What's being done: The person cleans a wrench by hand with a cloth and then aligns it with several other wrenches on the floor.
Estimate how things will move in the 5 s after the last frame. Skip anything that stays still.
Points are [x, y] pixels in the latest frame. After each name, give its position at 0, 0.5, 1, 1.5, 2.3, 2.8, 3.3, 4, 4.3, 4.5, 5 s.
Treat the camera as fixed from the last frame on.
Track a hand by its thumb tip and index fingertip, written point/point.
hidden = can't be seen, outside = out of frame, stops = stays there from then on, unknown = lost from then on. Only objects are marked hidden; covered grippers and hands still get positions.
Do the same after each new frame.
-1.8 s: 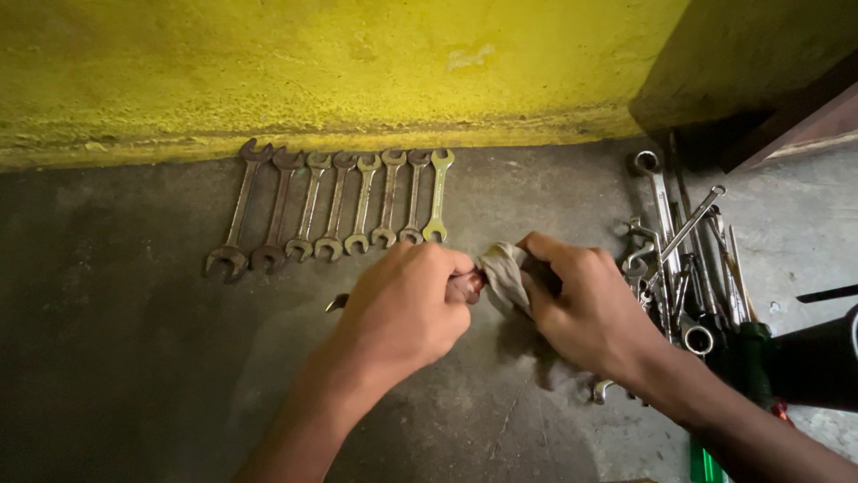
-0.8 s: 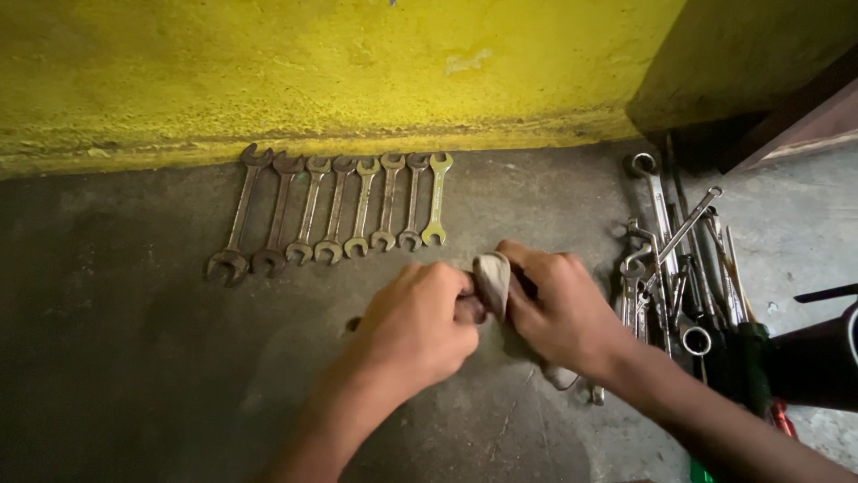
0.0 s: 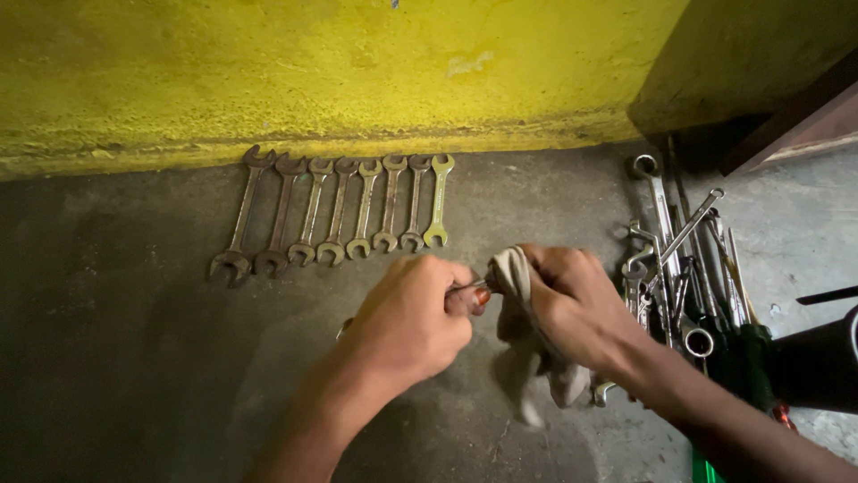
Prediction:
silver open-ended wrench: [446, 294] [450, 284] [440, 297] [440, 269] [504, 286] [469, 266] [513, 284] [467, 268] [469, 272] [475, 274] [495, 278]
grey cleaning cloth: [526, 322] [509, 284] [503, 298] [521, 262] [506, 327] [526, 324] [508, 304] [528, 318] [521, 313] [514, 316] [530, 318]
left hand: [459, 305]/[463, 320] [465, 296]/[457, 310] [460, 309]/[455, 331] [446, 260]/[468, 250] [477, 218]/[462, 281] [404, 184]/[402, 244] [473, 209]/[473, 270] [393, 188]/[394, 253] [397, 200]/[404, 257] [407, 196]/[409, 256] [433, 203]/[439, 268]
right hand: [524, 277]/[506, 299] [531, 275]/[512, 278] [520, 264]/[530, 289] [534, 262]/[494, 233] [486, 282]/[466, 298] [522, 307]/[496, 323] [511, 273]/[493, 295] [535, 307]/[503, 325] [542, 308]/[493, 321] [530, 311]/[489, 321] [522, 294]/[501, 312]

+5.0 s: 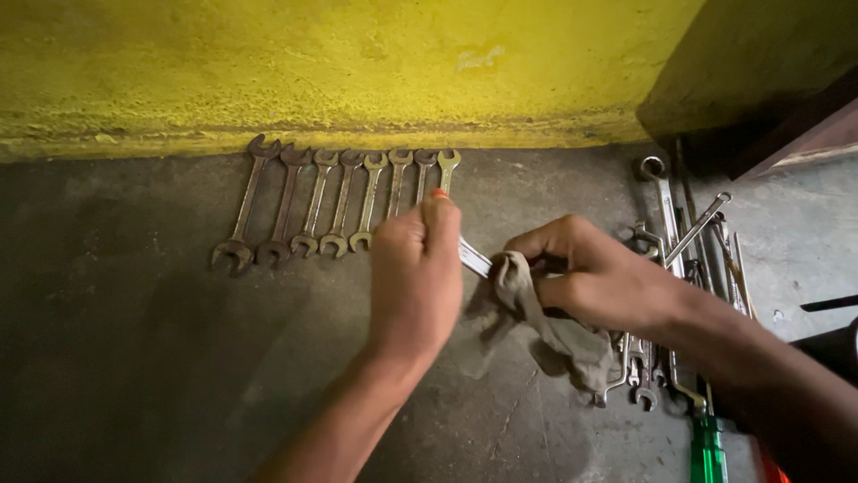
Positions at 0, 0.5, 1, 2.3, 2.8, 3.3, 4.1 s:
silver open-ended wrench: [503, 278] [505, 281] [440, 249] [457, 262] [459, 264] [455, 282] [425, 294]
grey cleaning cloth: [536, 319] [504, 311] [520, 307] [525, 315] [521, 329] [514, 369] [479, 369]
left hand: [444, 200]/[448, 266] [460, 211]/[469, 268] [358, 170]/[367, 232] [374, 214]/[399, 259] [373, 209]/[398, 236] [450, 285]/[451, 259] [414, 267]/[409, 262]
right hand: [529, 294]/[507, 312] [492, 287]/[480, 303] [525, 308]/[494, 292] [538, 275]/[519, 280] [529, 281]/[513, 269] [501, 318]/[493, 333] [469, 336]/[467, 363]

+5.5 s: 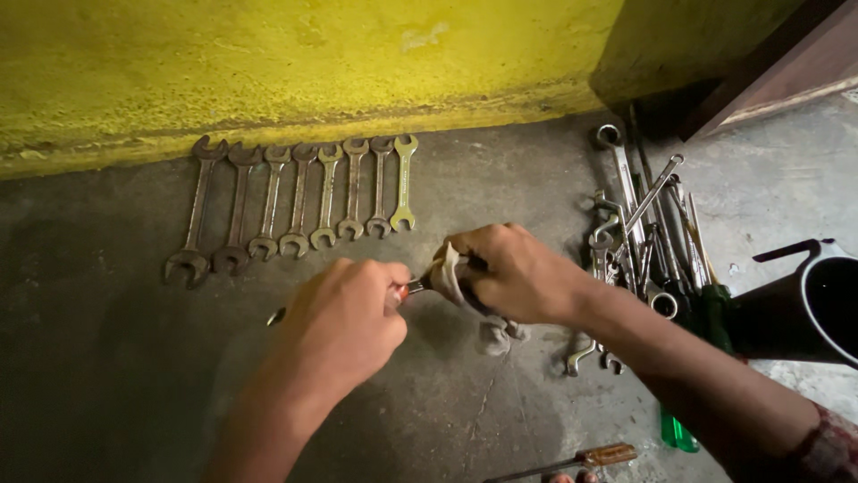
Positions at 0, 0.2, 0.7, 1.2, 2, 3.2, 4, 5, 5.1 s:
silver open-ended wrench: [382, 293] [391, 282] [386, 276] [362, 281] [378, 263] [380, 263] [480, 262] [407, 263] [411, 263]
grey cleaning cloth: [464, 286] [462, 273] [446, 244] [452, 297] [447, 236] [466, 279] [511, 218] [462, 283] [463, 274]
left hand: [393, 303]/[409, 286] [399, 296]/[416, 284] [401, 278]/[404, 283] [349, 294]/[354, 314] [384, 276]/[402, 282] [389, 291]/[410, 300] [488, 274]/[487, 311] [389, 275]/[387, 293] [388, 276]/[395, 295]
right hand: [475, 269]/[450, 279] [473, 251]/[444, 259] [465, 246]/[462, 241] [448, 285]/[459, 281] [451, 249]/[428, 214] [469, 260]/[438, 259] [522, 168]/[498, 203] [469, 255]/[428, 241] [476, 255]/[436, 251]

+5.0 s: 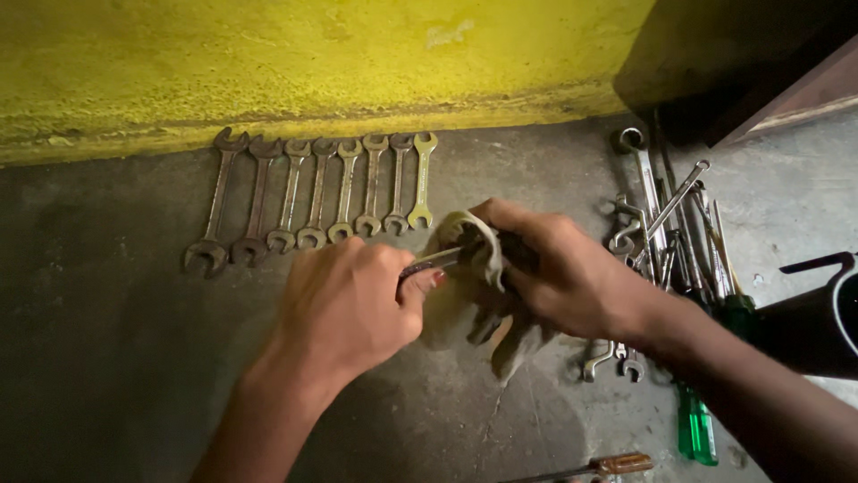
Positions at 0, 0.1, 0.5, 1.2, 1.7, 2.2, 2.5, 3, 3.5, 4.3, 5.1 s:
silver open-ended wrench: [426, 264] [431, 265] [464, 258] [438, 253] [463, 249] [439, 248] [466, 241] [438, 230] [455, 226] [457, 240] [443, 243]
grey cleaning cloth: [483, 288] [484, 278] [515, 255] [522, 276] [506, 241] [524, 268] [507, 235] [504, 216] [466, 229] [465, 280] [457, 306]
left hand: [408, 275]/[404, 293] [407, 277]/[412, 296] [470, 274]/[446, 306] [406, 276]/[414, 277] [465, 267]/[453, 289] [420, 269]/[417, 274] [471, 255]/[463, 267] [441, 248]/[423, 300] [461, 280]/[480, 292] [427, 177]/[412, 222] [415, 135]/[417, 191]
right hand: [492, 260]/[450, 243] [498, 260]/[457, 254] [518, 194]/[500, 217] [516, 241]/[480, 227] [510, 198]/[494, 169] [516, 236]/[487, 243] [505, 189]/[492, 195] [529, 161]/[489, 168] [479, 198]/[454, 206] [452, 248]/[431, 266] [472, 290]/[456, 311]

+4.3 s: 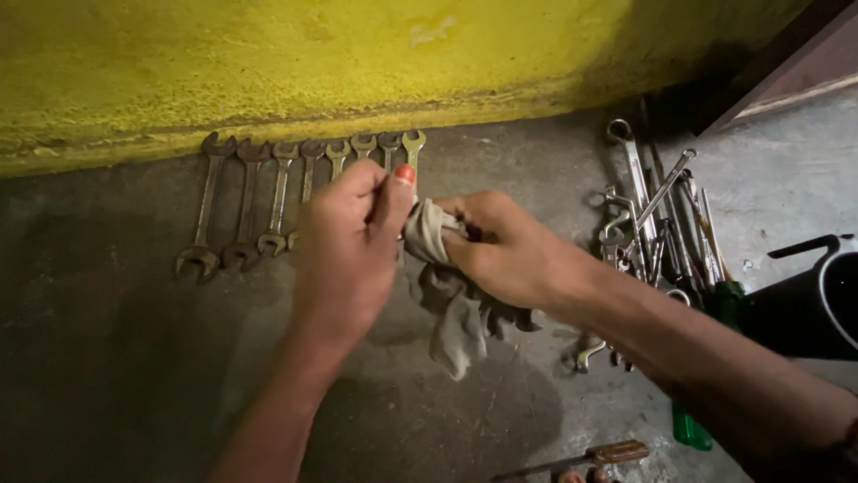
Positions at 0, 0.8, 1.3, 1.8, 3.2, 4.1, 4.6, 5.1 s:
silver open-ended wrench: [442, 239] [428, 242] [455, 245] [385, 245] [439, 234] [427, 257] [450, 245] [491, 231]
grey cleaning cloth: [452, 279] [444, 305] [451, 286] [481, 302] [507, 262] [533, 300] [510, 259] [543, 217]
left hand: [410, 177]/[396, 222] [394, 134]/[399, 191] [415, 170]/[401, 226] [274, 153]/[293, 204] [360, 205]/[374, 267] [376, 210]/[374, 259] [387, 235]/[417, 268] [431, 236]/[456, 295]
right hand: [438, 247]/[418, 265] [458, 289]/[443, 310] [446, 253]/[430, 274] [482, 294]/[457, 302] [525, 207]/[499, 210] [528, 266]/[499, 291] [533, 207]/[522, 193] [574, 163]/[556, 154]

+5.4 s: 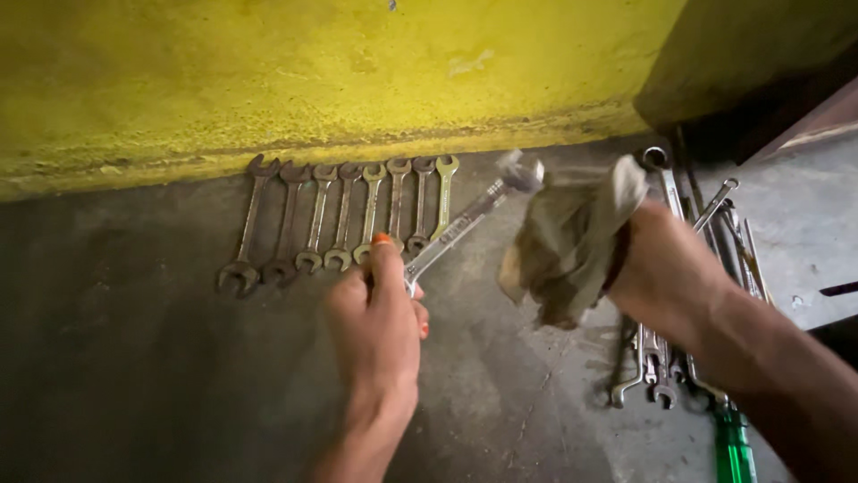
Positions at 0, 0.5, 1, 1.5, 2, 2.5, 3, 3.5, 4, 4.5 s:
silver open-ended wrench: [453, 233] [569, 250] [554, 300] [546, 260] [502, 269] [510, 261] [498, 266] [502, 269] [523, 278] [530, 280]
grey cleaning cloth: [572, 241] [541, 277] [518, 305] [534, 323] [522, 306] [582, 293] [562, 284] [561, 279] [588, 305] [602, 310]
left hand: [382, 241]/[411, 290] [521, 301]/[486, 286] [435, 290]/[451, 262] [532, 201]/[492, 254] [468, 218]/[447, 255] [452, 235]/[445, 284] [441, 241]/[439, 286] [445, 249]/[451, 292] [471, 251]/[465, 294] [479, 248]/[472, 296]
right hand: [590, 206]/[539, 215] [561, 221]/[539, 221] [529, 274]/[509, 283] [523, 276]/[525, 297] [523, 277]/[519, 289] [560, 247]/[555, 261] [548, 260]/[538, 263] [539, 240]/[540, 265] [577, 268]/[563, 276] [600, 281]/[578, 285]

